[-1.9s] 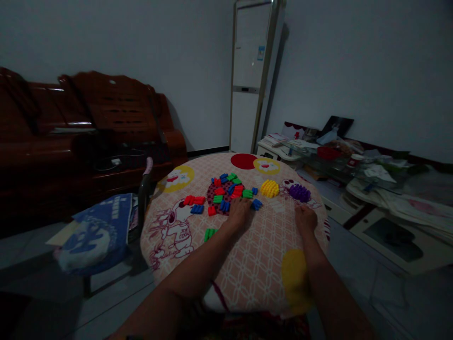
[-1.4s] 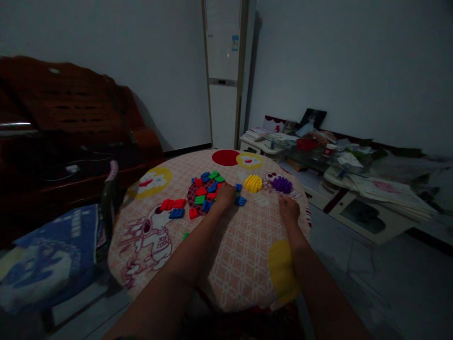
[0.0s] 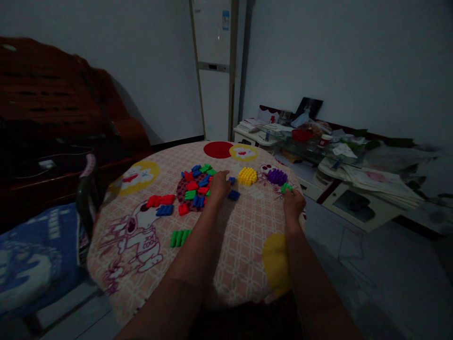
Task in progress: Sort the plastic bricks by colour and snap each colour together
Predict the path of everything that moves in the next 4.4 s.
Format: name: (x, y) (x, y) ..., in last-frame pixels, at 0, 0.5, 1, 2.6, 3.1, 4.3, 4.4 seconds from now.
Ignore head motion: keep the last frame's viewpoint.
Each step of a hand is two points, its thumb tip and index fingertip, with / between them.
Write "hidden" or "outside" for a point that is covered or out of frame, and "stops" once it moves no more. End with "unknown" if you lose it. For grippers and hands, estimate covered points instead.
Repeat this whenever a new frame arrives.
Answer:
green plastic brick: (238, 187) (257, 191) (277, 195) hidden hidden hidden hidden
left hand: (229, 182)/(229, 174) (227, 185)/(224, 179) (276, 189)/(276, 192) (220, 174)/(214, 166) (209, 173)/(211, 168) (217, 193)/(216, 189) (216, 196)/(216, 191)

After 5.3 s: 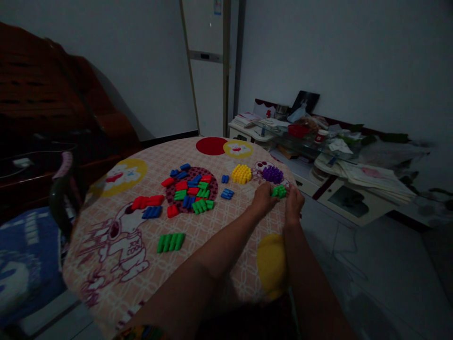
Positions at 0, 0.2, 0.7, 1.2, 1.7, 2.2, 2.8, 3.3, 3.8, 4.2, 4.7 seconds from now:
green plastic brick: (203, 186) (203, 186) (203, 186) (223, 183) (243, 180) (270, 190) hidden hidden hidden hidden hidden
green plastic brick: (200, 206) (200, 206) (200, 206) (200, 206) (200, 206) (200, 206) (200, 206) (200, 207) (241, 190) (276, 192) hidden
left hand: (277, 199)/(273, 191) (276, 200)/(275, 193) (279, 201)/(277, 189) (210, 179)/(203, 177) (242, 185)/(245, 179) (268, 198)/(271, 190) (268, 196)/(270, 187) (200, 210)/(204, 202) (242, 190)/(242, 188) (277, 197)/(276, 195) (279, 199)/(279, 195)

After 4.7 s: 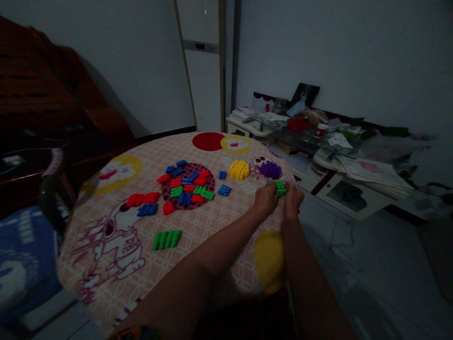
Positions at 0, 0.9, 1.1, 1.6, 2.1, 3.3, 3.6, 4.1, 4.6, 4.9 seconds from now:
green plastic brick: (208, 195) (208, 195) (208, 195) (231, 192) (251, 189) hidden hidden hidden hidden hidden
green plastic brick: (199, 190) (199, 190) (199, 190) (199, 190) (199, 190) (199, 190) (200, 190) (202, 190) (275, 187) hidden
left hand: (278, 195)/(277, 191) (277, 197)/(275, 187) (257, 186)/(256, 184) (210, 198)/(208, 195) (251, 194)/(254, 189) (261, 191)/(260, 183) (207, 188)/(205, 184) (196, 194)/(197, 193) (275, 192)/(275, 190) (282, 193)/(281, 190)

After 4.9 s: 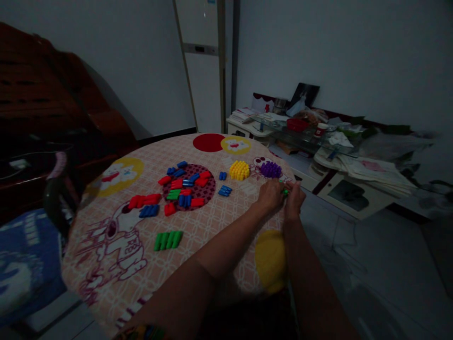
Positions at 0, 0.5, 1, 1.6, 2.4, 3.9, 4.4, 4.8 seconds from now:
green brick cluster: (285, 192) (277, 190) stops
green plastic brick: (173, 195) (173, 195) (202, 186) (234, 176) (267, 187) hidden hidden hidden
green plastic brick: (175, 239) (175, 239) (175, 239) (175, 239) (175, 239) (206, 225) (251, 205) (274, 196)
left hand: (282, 193)/(281, 190) (261, 184)/(262, 178) (173, 200)/(173, 195) (235, 178)/(235, 173) (268, 196)/(268, 187) (200, 230)/(202, 225) (246, 205)/(250, 203) (271, 197)/(276, 196)

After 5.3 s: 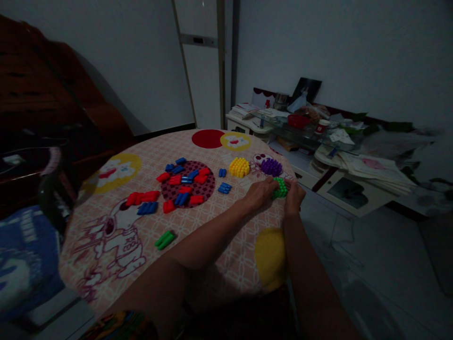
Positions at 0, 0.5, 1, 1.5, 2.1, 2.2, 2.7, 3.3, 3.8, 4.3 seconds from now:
green plastic brick: (165, 240) (165, 240) (178, 224) (269, 199) hidden hidden hidden hidden hidden hidden
red plastic brick: hidden hidden hidden hidden hidden hidden hidden (199, 180) (218, 181) (239, 183)
left hand: (271, 194)/(277, 190) (177, 203)/(178, 203) (178, 229)/(180, 224) (265, 201)/(269, 196) (290, 194)/(292, 196) (290, 193)/(291, 193) (241, 183)/(244, 178) (221, 182)/(225, 179) (205, 179)/(204, 173) (242, 186)/(243, 177)
right hand: (295, 180)/(284, 181) (296, 180)/(285, 182) (298, 178)/(286, 181) (297, 178)/(286, 181) (300, 180)/(286, 181) (300, 180)/(286, 181) (301, 180)/(287, 182) (234, 191)/(237, 199) (237, 191)/(238, 198) (251, 183)/(248, 188)

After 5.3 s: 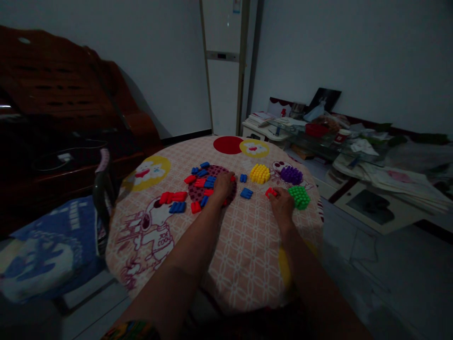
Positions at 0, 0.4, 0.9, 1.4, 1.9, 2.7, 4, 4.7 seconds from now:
red plastic brick: (233, 178) (247, 178) (273, 185) hidden hidden hidden hidden hidden
red plastic brick: (200, 182) (200, 182) (200, 182) (200, 182) (200, 182) hidden (264, 194) (264, 195)
left hand: (231, 181)/(233, 174) (246, 182)/(247, 176) (272, 188)/(274, 182) (272, 194)/(275, 183) (270, 197)/(272, 184) (204, 178)/(206, 175) (263, 201)/(262, 193) (248, 186)/(249, 174)
right hand: (271, 193)/(270, 191) (270, 192)/(269, 190) (277, 192)/(272, 181) (277, 194)/(273, 184) stops

